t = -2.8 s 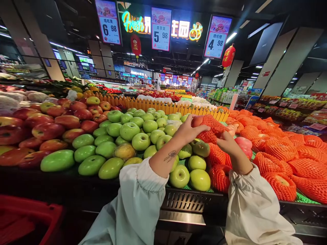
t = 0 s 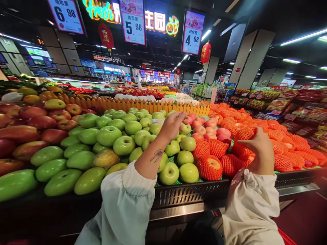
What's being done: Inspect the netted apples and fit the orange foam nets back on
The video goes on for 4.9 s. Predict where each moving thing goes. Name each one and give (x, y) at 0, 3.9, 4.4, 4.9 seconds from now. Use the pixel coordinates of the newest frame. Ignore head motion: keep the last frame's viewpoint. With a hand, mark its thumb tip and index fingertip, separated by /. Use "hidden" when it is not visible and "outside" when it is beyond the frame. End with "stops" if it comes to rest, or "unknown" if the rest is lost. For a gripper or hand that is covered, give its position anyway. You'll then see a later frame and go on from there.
pinkish-red apple: hidden (211, 132) (204, 132) (198, 132)
orange foam net: hidden (193, 122) (195, 120) (188, 117)
left hand: (185, 111)/(187, 119) (192, 140)/(191, 135) (196, 135)/(195, 133) (179, 114)/(180, 109)
right hand: (236, 140)/(250, 130) (195, 140)/(198, 134) unknown

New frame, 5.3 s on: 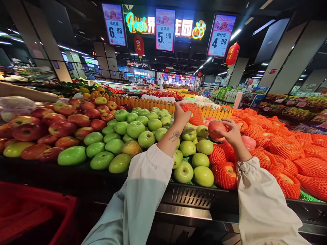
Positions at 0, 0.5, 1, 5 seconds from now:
pinkish-red apple: (217, 130) (224, 142) (225, 150) (217, 129)
orange foam net: (193, 114) (206, 127) (208, 132) (221, 130)
left hand: (188, 114)/(184, 106) (199, 118)/(203, 115) (201, 122)/(203, 120) (217, 124)/(210, 120)
right hand: (214, 130)/(218, 125) (220, 143)/(222, 136) (229, 158)/(219, 143) unknown

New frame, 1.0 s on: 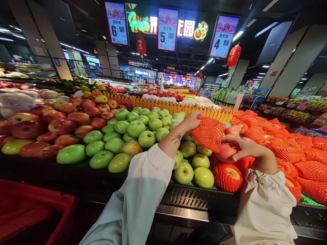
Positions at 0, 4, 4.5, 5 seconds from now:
pinkish-red apple: (226, 151) (218, 131) (219, 129) (215, 128)
orange foam net: (208, 133) (222, 131) (222, 129) (216, 128)
left hand: (202, 123)/(204, 121) (218, 125)/(212, 121) (218, 127)/(219, 124) (217, 122)/(215, 119)

